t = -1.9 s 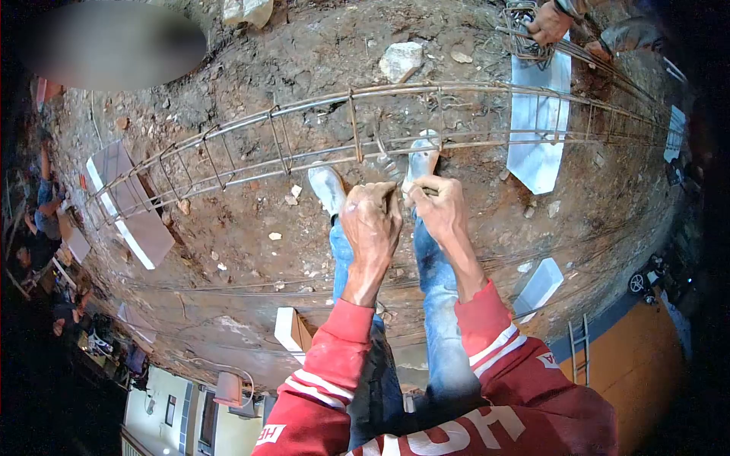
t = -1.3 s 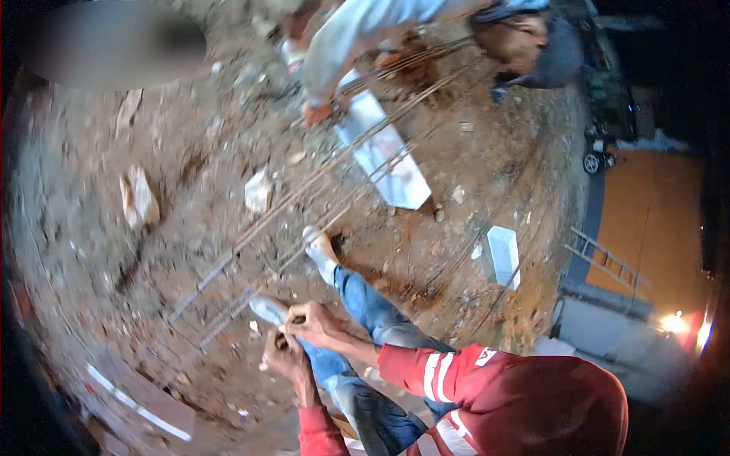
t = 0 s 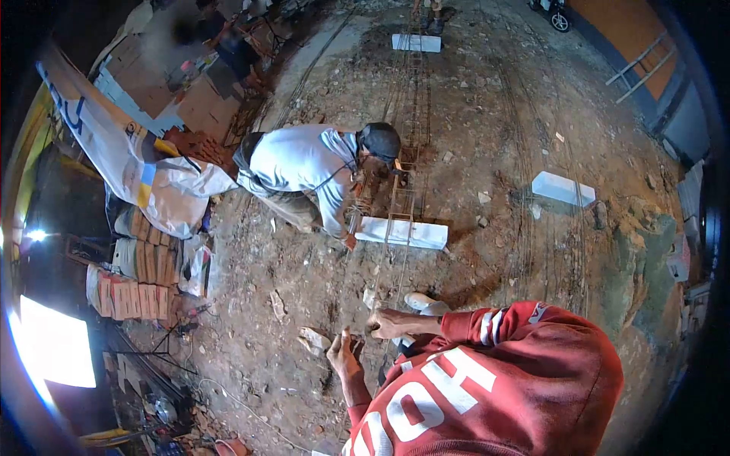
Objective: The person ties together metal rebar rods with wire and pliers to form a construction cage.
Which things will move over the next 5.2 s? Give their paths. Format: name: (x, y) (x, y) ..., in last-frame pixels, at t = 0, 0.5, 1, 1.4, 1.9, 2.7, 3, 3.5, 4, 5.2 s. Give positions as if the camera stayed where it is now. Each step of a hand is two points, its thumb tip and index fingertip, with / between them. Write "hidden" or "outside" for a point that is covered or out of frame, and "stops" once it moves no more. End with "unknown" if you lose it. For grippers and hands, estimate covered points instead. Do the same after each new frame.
thin piece of tie wire: (358, 332) (350, 351) (341, 370) (298, 387) (312, 374) (333, 355) (346, 350) hidden hidden hidden
left hand: (342, 332)/(349, 331) (344, 350)/(352, 352) (328, 378)/(331, 374) (291, 393)/(286, 387) (299, 374)/(304, 369) (319, 357)/(323, 356) (343, 353)/(347, 354) (356, 329)/(365, 341) (637, 220)/(635, 228) (461, 305)/(461, 304)
right hand: (376, 335)/(371, 331) (365, 351)/(371, 352) (347, 361)/(349, 360) (307, 385)/(307, 384) (328, 365)/(324, 363) (344, 365)/(341, 352) (351, 355)/(352, 347) (419, 311)/(417, 311) (550, 249)/(547, 251) (519, 215)/(521, 218)

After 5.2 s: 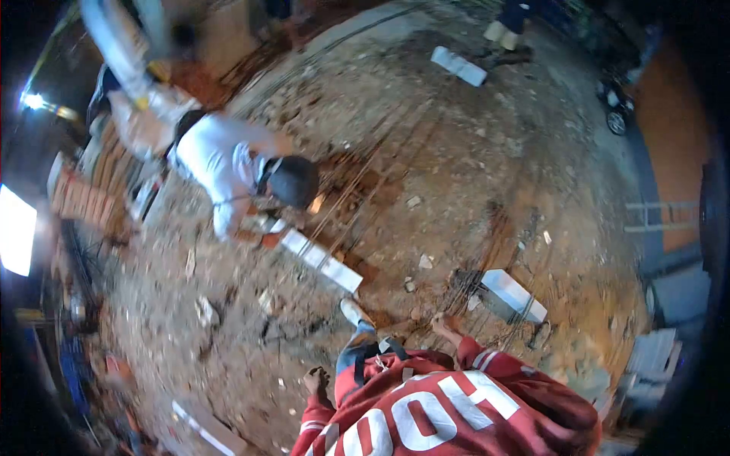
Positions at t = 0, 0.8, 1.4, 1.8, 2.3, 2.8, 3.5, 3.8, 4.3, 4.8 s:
left hand: (319, 368)/(321, 366) (308, 346)/(309, 344) (312, 338)/(314, 336) (318, 349)/(319, 348) (321, 348)/(322, 346) (318, 357)/(319, 356) (375, 365)/(374, 367) (414, 387)/(418, 386) (358, 441)/(357, 439) outside
right hand: (431, 317)/(432, 319) (422, 305)/(425, 303) (396, 264)/(399, 264) (443, 304)/(446, 305) (439, 300)/(442, 301) (428, 278)/(429, 280) (424, 208)/(427, 208) (340, 267)/(337, 268) (302, 370)/(304, 365) (246, 401)/(247, 397)

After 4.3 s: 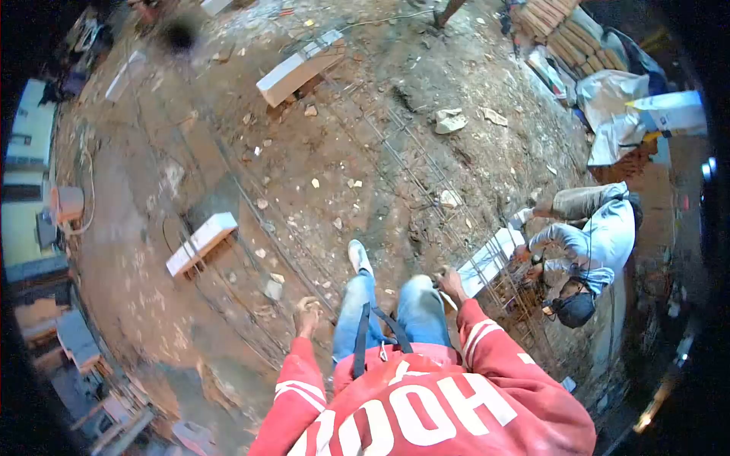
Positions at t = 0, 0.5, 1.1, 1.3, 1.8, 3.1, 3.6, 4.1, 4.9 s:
long rebar cage: (420, 177) (420, 177) (420, 177) (420, 177) (367, 164) (365, 196) (348, 190) (351, 203) (356, 170)
left hand: (315, 303)/(316, 300) (276, 282)/(280, 288) (275, 110)/(274, 109) (316, 82)/(322, 75) (365, 77)/(368, 70) (309, 89)/(327, 82) (296, 90)/(313, 78) (270, 86)/(289, 76) (250, 42)/(268, 28)
right hand: (433, 275)/(433, 274) (381, 169)/(383, 169) (358, 126)/(367, 127) (361, 124)/(367, 124) (348, 119)/(367, 121) (371, 150)/(368, 155) (351, 103)/(356, 122) (340, 101)/(340, 119) (325, 88)/(338, 91)

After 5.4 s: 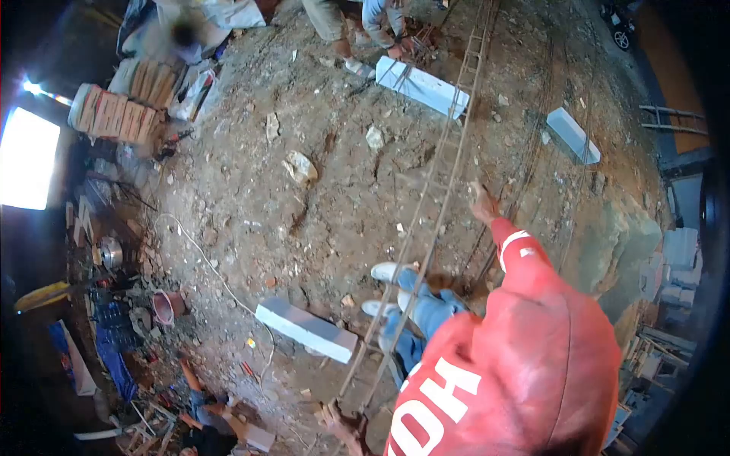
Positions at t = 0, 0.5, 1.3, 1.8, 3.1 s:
long rebar cage: (422, 239) (437, 218) (405, 268) (409, 272) (411, 271)
right hand: (472, 198)/(473, 188) (464, 208)/(468, 207) unknown

